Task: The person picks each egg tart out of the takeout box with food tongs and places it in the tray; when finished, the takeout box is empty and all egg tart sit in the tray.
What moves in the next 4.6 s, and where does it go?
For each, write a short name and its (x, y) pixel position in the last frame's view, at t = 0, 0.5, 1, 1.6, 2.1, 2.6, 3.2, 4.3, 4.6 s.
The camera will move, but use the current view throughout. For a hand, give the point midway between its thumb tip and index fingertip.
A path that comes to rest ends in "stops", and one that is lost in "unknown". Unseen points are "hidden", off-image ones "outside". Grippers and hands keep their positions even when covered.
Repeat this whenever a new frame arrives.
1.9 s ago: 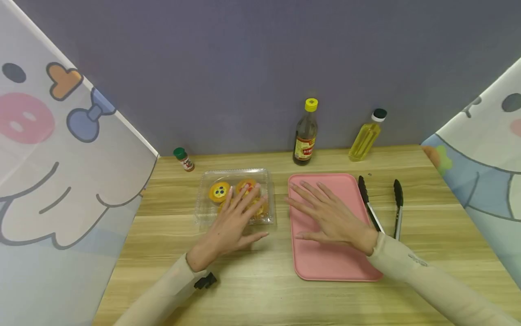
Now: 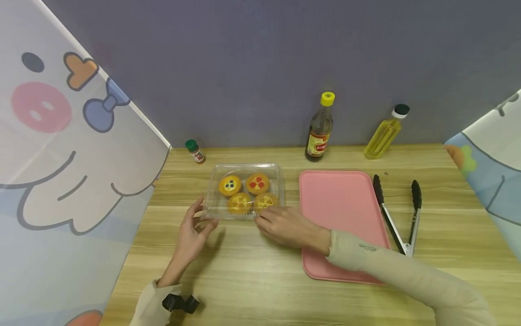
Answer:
right hand: (258, 227) (251, 226) (241, 224) (236, 223) (230, 224) (228, 223) (225, 225) (222, 220) (222, 217)

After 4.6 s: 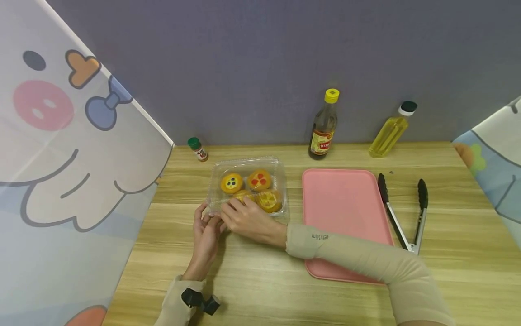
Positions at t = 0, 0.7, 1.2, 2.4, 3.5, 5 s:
clear plastic hinged takeout box: (247, 188) (247, 187) (247, 187) (245, 179) (249, 166) (249, 165)
right hand: (223, 215) (223, 214) (222, 210) (256, 145) (285, 128) (357, 175)

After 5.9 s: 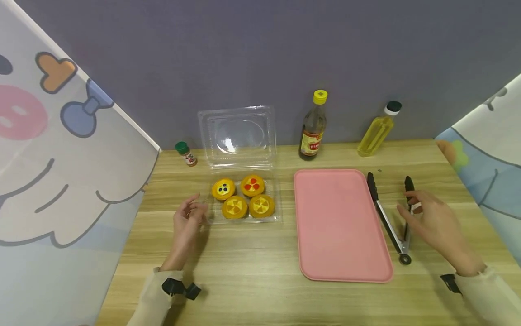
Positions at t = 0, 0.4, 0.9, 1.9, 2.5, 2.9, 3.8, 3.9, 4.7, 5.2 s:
black-tipped metal food tongs: (395, 213) (395, 213) (395, 212) (400, 210) (405, 203) (399, 199) (340, 190) (335, 190) (300, 189) (276, 187)
left hand: (198, 202) (198, 194) stops
right hand: (408, 203) (417, 211) (406, 214) (409, 215) (409, 203) (395, 195) (339, 190) (334, 190) (294, 191) (270, 189)

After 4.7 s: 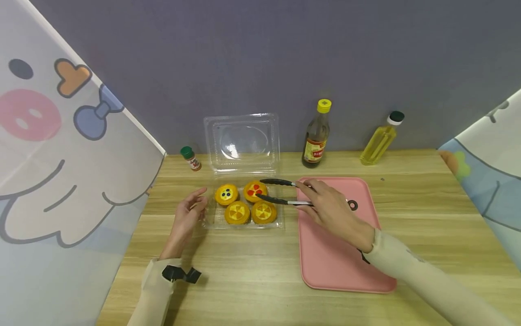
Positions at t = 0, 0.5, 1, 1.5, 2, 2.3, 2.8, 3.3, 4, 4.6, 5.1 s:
black-tipped metal food tongs: (303, 195) (279, 193) (264, 192) (259, 192) (255, 193) (254, 193) (255, 193) (264, 192) (293, 194) (329, 192) (344, 195)
egg tart with blueberries: (227, 195) (227, 195) (227, 195) (227, 195) (227, 195) (226, 194) (225, 194) (229, 192) (255, 189) (288, 181) (304, 182)
right hand: (296, 196) (273, 194) (257, 194) (252, 194) (248, 196) (247, 195) (247, 196) (257, 195) (288, 197) (324, 194) (340, 197)

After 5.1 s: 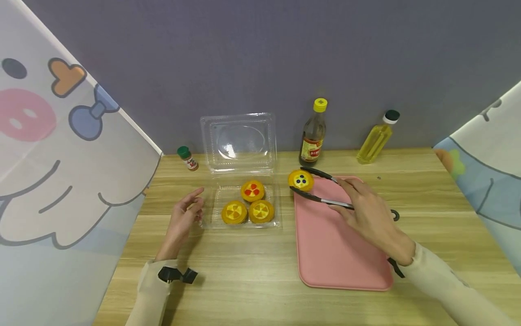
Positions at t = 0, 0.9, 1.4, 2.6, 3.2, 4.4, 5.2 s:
black-tipped metal food tongs: (340, 194) (340, 197) (339, 198) (315, 194) (298, 193) (288, 192) (283, 194)
right hand: (337, 196) (339, 200) (340, 202) (310, 195) (290, 197) (282, 199) (276, 200)

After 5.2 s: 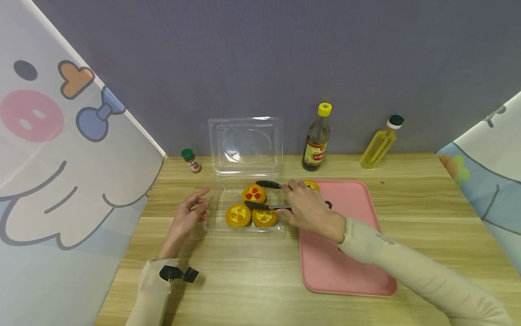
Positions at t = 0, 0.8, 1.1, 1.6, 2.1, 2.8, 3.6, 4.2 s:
black-tipped metal food tongs: (287, 197) (284, 197) (284, 196) (283, 198) (284, 199) (299, 199) (326, 197) (350, 200)
egg tart with red fruit: (254, 195) (253, 195) (253, 194) (251, 197) (251, 196) (260, 191) (284, 185) (307, 184)
right hand: (280, 203) (277, 201) (277, 201) (276, 203) (278, 203) (293, 201) (324, 199) (349, 201)

